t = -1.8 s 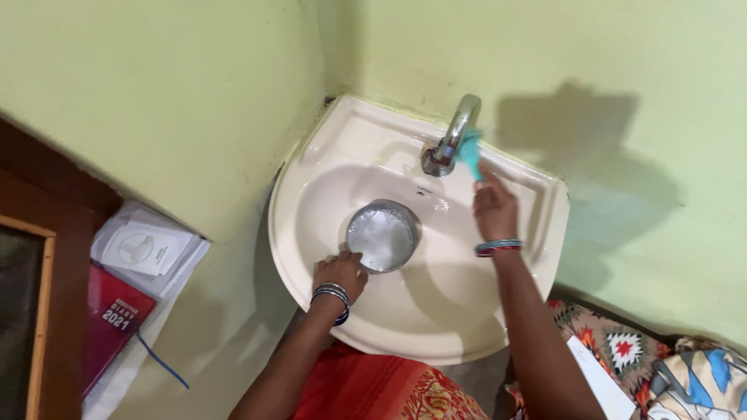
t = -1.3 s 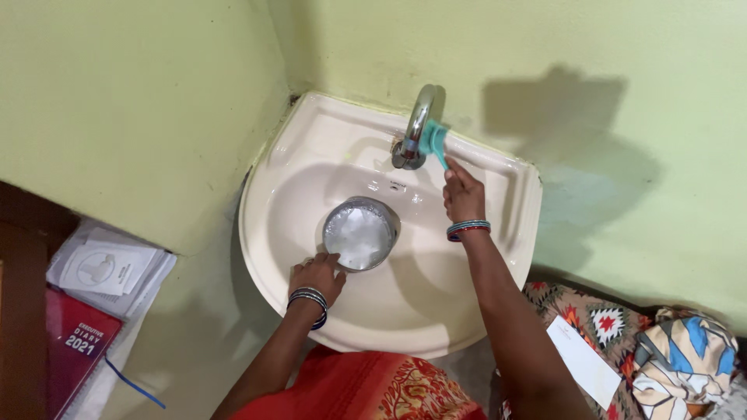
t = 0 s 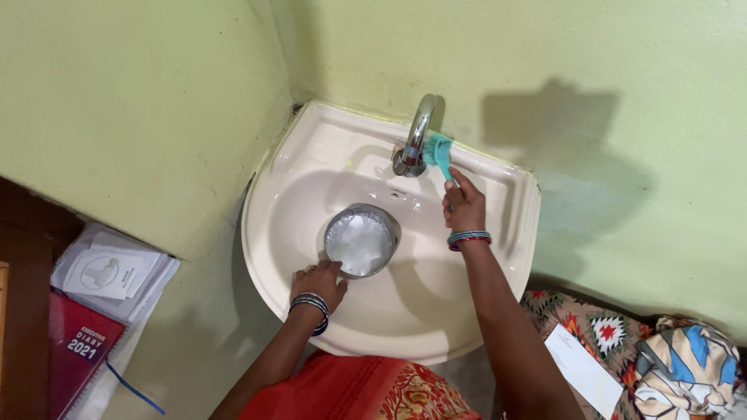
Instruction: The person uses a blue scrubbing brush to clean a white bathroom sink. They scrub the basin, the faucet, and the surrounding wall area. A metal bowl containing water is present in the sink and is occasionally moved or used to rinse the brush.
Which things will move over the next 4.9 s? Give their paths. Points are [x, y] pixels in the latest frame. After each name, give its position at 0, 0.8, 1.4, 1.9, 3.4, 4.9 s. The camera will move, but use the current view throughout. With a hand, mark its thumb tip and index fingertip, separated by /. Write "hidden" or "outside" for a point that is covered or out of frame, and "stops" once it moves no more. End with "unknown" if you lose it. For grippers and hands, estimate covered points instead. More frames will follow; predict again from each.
turquoise scrubbing brush: [444, 163] [430, 193] [442, 179] [453, 142] [428, 169] [450, 150]
left hand: [344, 283]/[338, 264] [345, 285]/[340, 264] [344, 280]/[337, 257] [420, 158]/[401, 130] [417, 155]/[398, 120] [395, 210]/[394, 191]
right hand: [444, 188]/[444, 175] [437, 213]/[436, 198] [445, 200]/[446, 185] [460, 166]/[459, 151] [441, 183]/[437, 175] [459, 183]/[460, 166]

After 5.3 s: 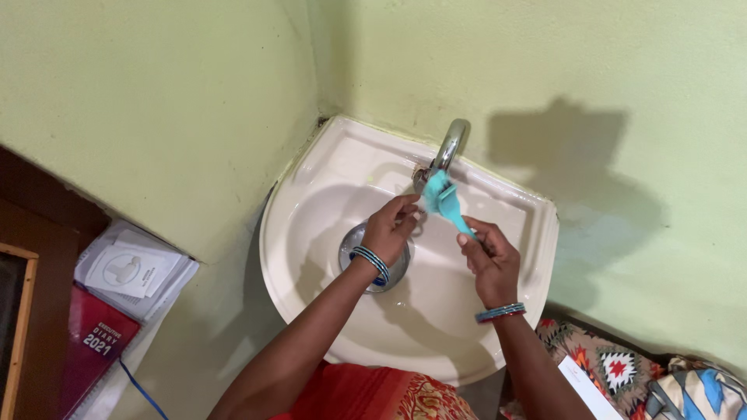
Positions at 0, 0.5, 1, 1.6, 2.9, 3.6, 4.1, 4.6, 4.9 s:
turquoise scrubbing brush: [451, 209] [482, 162] [434, 221] [370, 193] [421, 142] [426, 143] [409, 168] [413, 179] [390, 201]
left hand: [413, 218]/[417, 197] [413, 224]/[414, 204] [421, 243]/[420, 232] [365, 220]/[369, 212] [402, 167]/[405, 148] [409, 161]/[412, 151] [394, 177]/[396, 176] [394, 192]/[396, 186] [375, 219]/[379, 216]
right hand: [463, 237]/[465, 221] [488, 187]/[486, 176] [448, 245]/[445, 230] [394, 260]/[395, 237] [428, 264]/[425, 253] [431, 265]/[427, 257] stops

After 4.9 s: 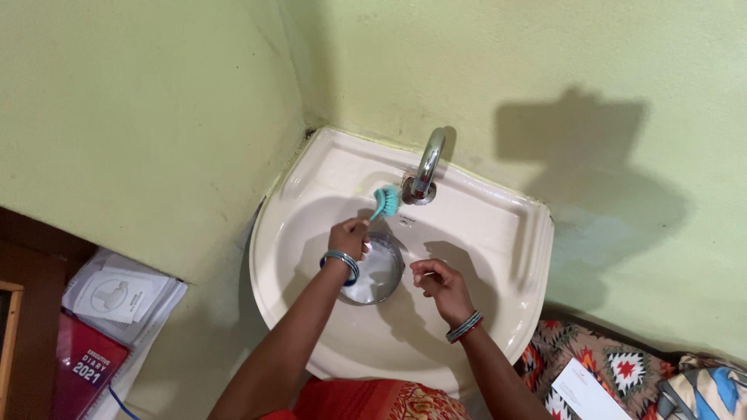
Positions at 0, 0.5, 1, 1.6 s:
turquoise scrubbing brush: [381, 208] [394, 234] [442, 236] [434, 214]
left hand: [366, 226]/[371, 223] [399, 256]/[394, 251] [415, 266]/[411, 259] [372, 265]/[376, 260]
right hand: [419, 277]/[414, 269] [407, 288]/[406, 274] [449, 267]/[440, 270] [458, 234]/[444, 249]

